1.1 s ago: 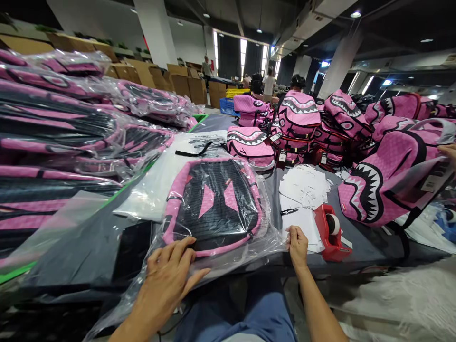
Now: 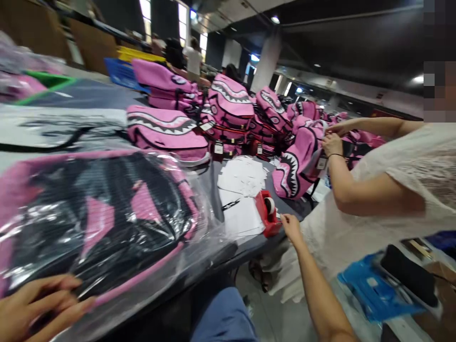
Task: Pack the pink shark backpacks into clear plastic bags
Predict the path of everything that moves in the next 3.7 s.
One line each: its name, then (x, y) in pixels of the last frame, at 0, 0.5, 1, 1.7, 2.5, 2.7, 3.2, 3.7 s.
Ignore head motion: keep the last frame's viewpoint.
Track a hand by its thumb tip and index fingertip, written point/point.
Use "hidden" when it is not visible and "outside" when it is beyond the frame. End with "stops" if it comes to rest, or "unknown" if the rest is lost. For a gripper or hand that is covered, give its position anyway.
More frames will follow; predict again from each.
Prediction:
pink shark backpack: hidden hidden (108, 217) (115, 217) (124, 214) (121, 214) (120, 219) (118, 223)
clear plastic bag: hidden hidden (104, 237) (100, 240) (114, 236) (111, 238) (109, 243) (107, 247)
right hand: (279, 214)/(280, 221) (278, 216)/(280, 223) (247, 242)/(252, 253) (171, 243)/(178, 238) (238, 228)/(239, 225) (277, 215)/(277, 218) (283, 221)/(282, 225) (206, 259)/(212, 267)

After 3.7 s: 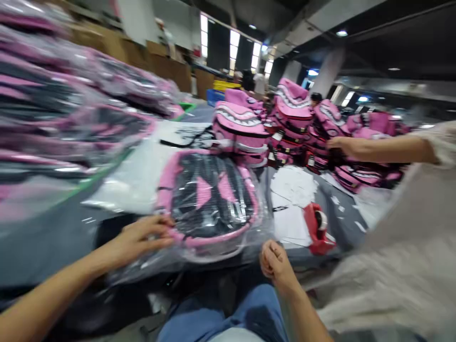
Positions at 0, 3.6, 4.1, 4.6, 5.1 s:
pink shark backpack: (240, 129) hidden hidden (215, 214) (207, 208)

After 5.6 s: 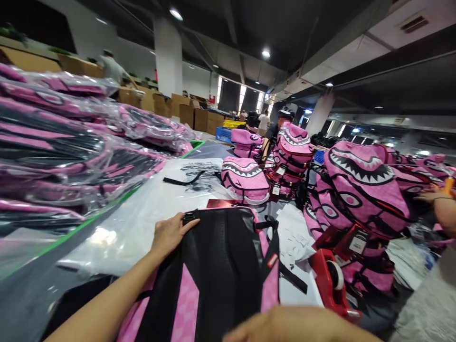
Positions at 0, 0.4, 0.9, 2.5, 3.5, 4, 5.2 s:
pink shark backpack: (210, 276) (222, 238) (218, 253) (207, 277) (208, 293) (215, 274) (216, 268)
left hand: (198, 220)/(187, 225) (244, 220)/(235, 214) (254, 215)/(248, 210) (169, 277)/(171, 249) (210, 231)/(206, 230) (204, 237)/(206, 227) (200, 248)/(207, 236)

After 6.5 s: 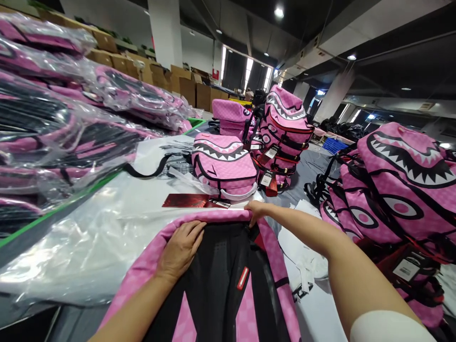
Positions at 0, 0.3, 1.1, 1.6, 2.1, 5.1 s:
pink shark backpack: (210, 280) (207, 283) (193, 318) (202, 315) (203, 313) (199, 313)
left hand: (201, 232)/(207, 224) (220, 232)/(209, 221) outside (228, 340)/(240, 322) outside/(231, 319) (157, 325)/(133, 282)
right hand: (249, 231)/(247, 218) (250, 226)/(245, 215) (221, 264)/(231, 240) outside outside (105, 5)/(175, 75)

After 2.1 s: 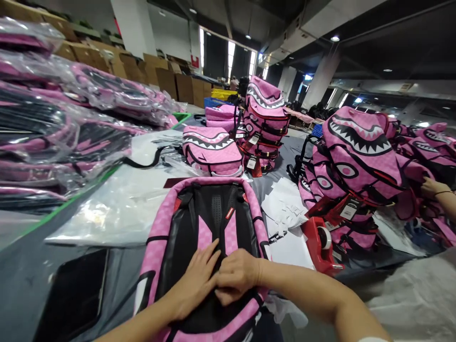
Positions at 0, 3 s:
pink shark backpack: (207, 255) (200, 220)
left hand: (218, 270)/(225, 250) (178, 224)/(160, 206)
right hand: (211, 289)/(222, 282) (146, 68)/(172, 89)

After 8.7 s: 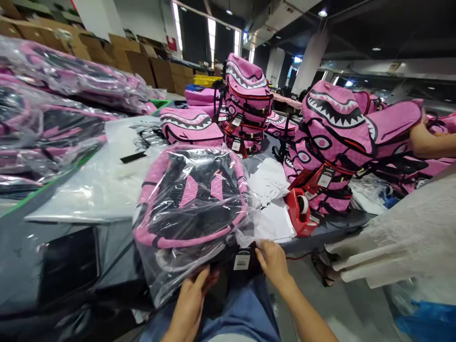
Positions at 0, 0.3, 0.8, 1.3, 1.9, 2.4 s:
left hand: (208, 271)/(205, 271) (243, 265)/(242, 260) (236, 281)/(237, 276) (246, 276)/(245, 275) (245, 291)/(240, 292) (259, 292)/(267, 294)
right hand: (259, 251)/(255, 244) (260, 255)/(254, 252) (255, 273)/(255, 252) (257, 280)/(258, 297) (259, 283)/(257, 286) (274, 308)/(268, 295)

